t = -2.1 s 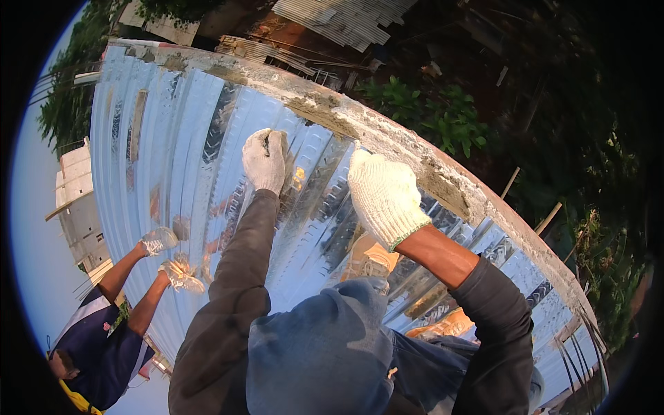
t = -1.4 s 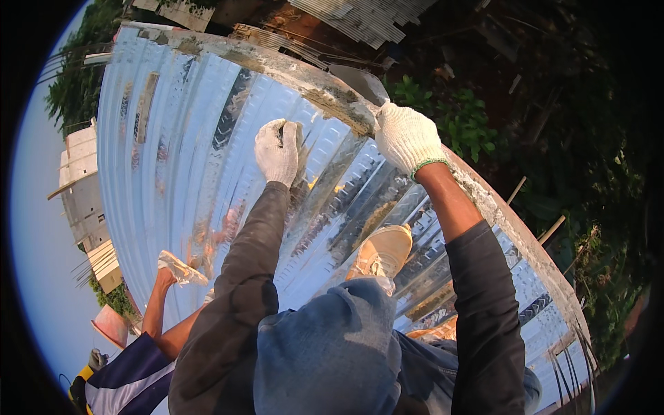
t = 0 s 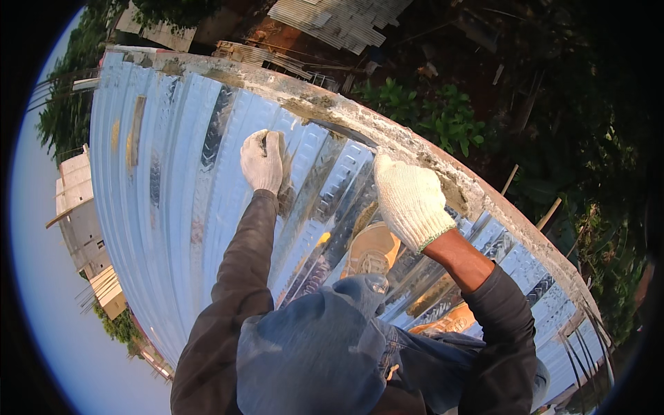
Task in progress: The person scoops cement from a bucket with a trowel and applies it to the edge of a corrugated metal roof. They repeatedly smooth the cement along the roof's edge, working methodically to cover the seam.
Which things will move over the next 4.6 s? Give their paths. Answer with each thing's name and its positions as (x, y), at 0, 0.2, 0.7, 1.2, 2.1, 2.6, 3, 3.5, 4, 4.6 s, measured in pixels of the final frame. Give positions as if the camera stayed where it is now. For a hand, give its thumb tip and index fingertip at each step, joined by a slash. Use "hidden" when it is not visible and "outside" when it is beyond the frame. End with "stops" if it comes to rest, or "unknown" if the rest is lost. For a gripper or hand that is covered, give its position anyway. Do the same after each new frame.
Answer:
metal trowel with wooden handle: (358, 139) (337, 110) (358, 132) (358, 144) (292, 108) (223, 67) (227, 82) (234, 85) (243, 85) (337, 79)
left hand: (275, 135)/(267, 133) (275, 134)/(267, 133) (273, 134)/(265, 134) (271, 136)/(263, 136) (203, 116)/(191, 121) (204, 120)/(192, 123) (203, 119)/(194, 124) (199, 122)/(192, 125) (198, 122)/(191, 126) (192, 120)/(187, 124)
right hand: (386, 183)/(390, 173) (367, 150)/(368, 144) (388, 180)/(390, 171) (379, 186)/(382, 173) (313, 149)/(315, 129) (240, 88)/(247, 82) (236, 103)/(236, 94) (262, 110)/(264, 103) (268, 105)/(269, 98) (371, 139)/(372, 116)

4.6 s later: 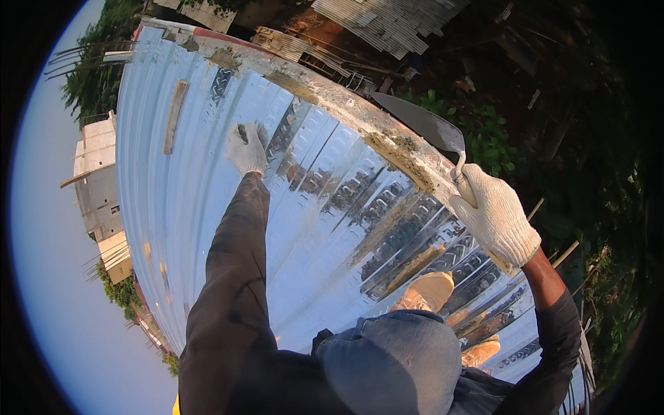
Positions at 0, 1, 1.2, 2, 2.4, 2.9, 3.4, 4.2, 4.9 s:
metal trowel with wooden handle: (436, 131) (573, 323) (544, 295) (522, 268) (521, 268) (571, 296) outside outside outside
left hand: (249, 124)/(241, 126) (455, 211)/(464, 188) (462, 244)/(470, 221) (456, 247)/(466, 218) (459, 246)/(470, 219) (460, 241)/(468, 217) (482, 215)/(500, 196) (527, 251)/(534, 230) (515, 396)/(523, 380)
right hand: (458, 203)/(463, 179) (545, 359)/(552, 355) (526, 336)/(537, 330) (523, 291)/(530, 280) (528, 294)/(527, 281) (558, 333)/(566, 328) outside outside (414, 411)/(405, 411)

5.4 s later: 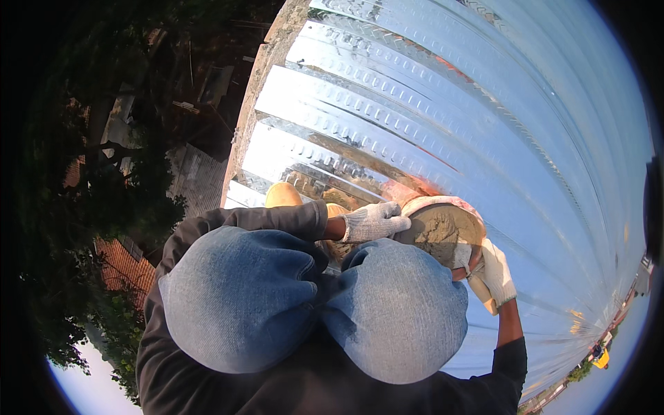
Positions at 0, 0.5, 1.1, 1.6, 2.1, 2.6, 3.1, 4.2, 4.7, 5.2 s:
metal trowel with wooden handle: (464, 261) (464, 261) (464, 261) (464, 261) (349, 71) (372, 38) (355, 41) (473, 28) outside outside
pink cement bucket: (440, 237) (430, 218) (305, 87) (286, 89) (294, 84) stops
left hand: (409, 224)/(396, 226) (392, 191)/(393, 206) (246, 87)/(262, 85) (255, 98)/(268, 97) (263, 98)/(276, 99) (254, 140)/(259, 140) (260, 162)/(253, 162) (266, 177)/(256, 171) stops
right hand: (484, 242)/(472, 250) (491, 227)/(491, 233) (359, 39)/(386, 57) (348, 81)/(382, 55) (322, 85)/(350, 72) outside (340, 21)/(353, 6) (480, 20)/(489, 39) outside outside

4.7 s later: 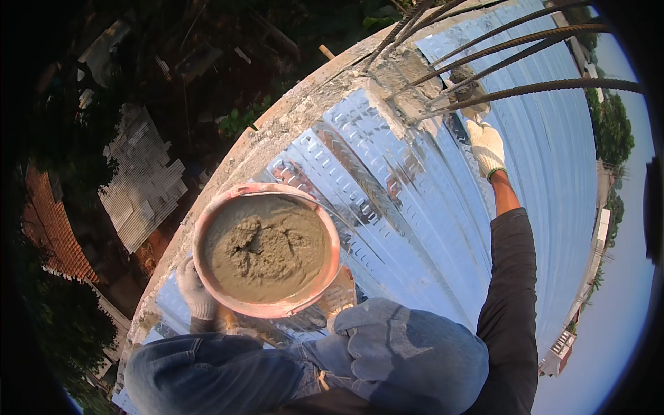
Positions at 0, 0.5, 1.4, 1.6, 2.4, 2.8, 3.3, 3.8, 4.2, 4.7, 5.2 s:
metal trowel with wooden handle: (473, 106) (468, 107) (481, 127) (467, 96) (471, 70) (456, 73) (452, 78) (476, 102) (483, 106) (470, 134) (478, 101)
right hand: (468, 123)/(473, 134) (467, 123)/(474, 128) (464, 153)/(474, 151) (463, 128)/(471, 122) (491, 89)/(494, 84) (488, 82)/(493, 79) (480, 84)/(485, 82) (487, 113)/(495, 115) (492, 123)/(500, 128) (471, 146)/(471, 160) (483, 126)/(489, 124)

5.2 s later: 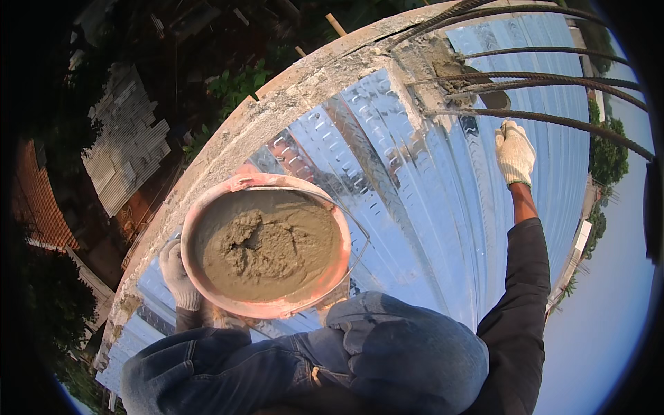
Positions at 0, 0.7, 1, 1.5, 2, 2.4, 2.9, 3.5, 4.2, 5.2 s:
metal trowel with wooden handle: (496, 101) (507, 102) (479, 127) (442, 158) (414, 155) (398, 115) (278, 155) (320, 217) (298, 201) (180, 226)
left hand: (194, 253)/(185, 242) (191, 252)/(183, 239) (192, 252)/(184, 240) (192, 250)/(182, 239) (195, 248)/(186, 241) (192, 255)/(183, 252) (186, 294)/(176, 288) (174, 259)/(175, 247) (137, 290)/(130, 287) (145, 322)/(143, 326)
right hand: (500, 130)/(506, 128) (505, 128)/(509, 133) (481, 150)/(480, 162) (446, 177)/(443, 195) (424, 184)/(422, 202) (427, 189)/(437, 180) (352, 208)/(313, 182) (326, 254)/(349, 237) (322, 248)/(345, 222) (195, 239)/(181, 229)

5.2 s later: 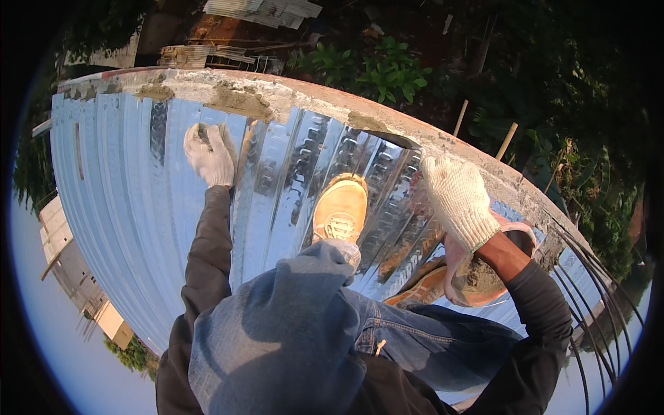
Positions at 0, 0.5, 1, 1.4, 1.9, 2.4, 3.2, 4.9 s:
metal trowel with wooden handle: (399, 142) (491, 157) (543, 265) (477, 269) (482, 263) (482, 263) (482, 263) (433, 201)
pink cement bucket: (486, 265) (486, 265) (486, 265) (485, 256) (489, 259) (474, 243) (372, 241) (342, 233)
left hand: (214, 128)/(198, 126) (215, 125)/(198, 123) (301, 122)/(286, 102) (465, 217)/(455, 213) (473, 212)/(466, 201) (462, 222)/(453, 215) (270, 218)/(286, 205) (276, 188)/(285, 190)
right hand: (436, 186)/(432, 164) (518, 222)/(525, 206) (544, 307)/(554, 305) (483, 297)/(487, 297) (508, 290)/(522, 273) (514, 251)/(506, 256) (441, 249)/(438, 220) (454, 269)/(466, 248)

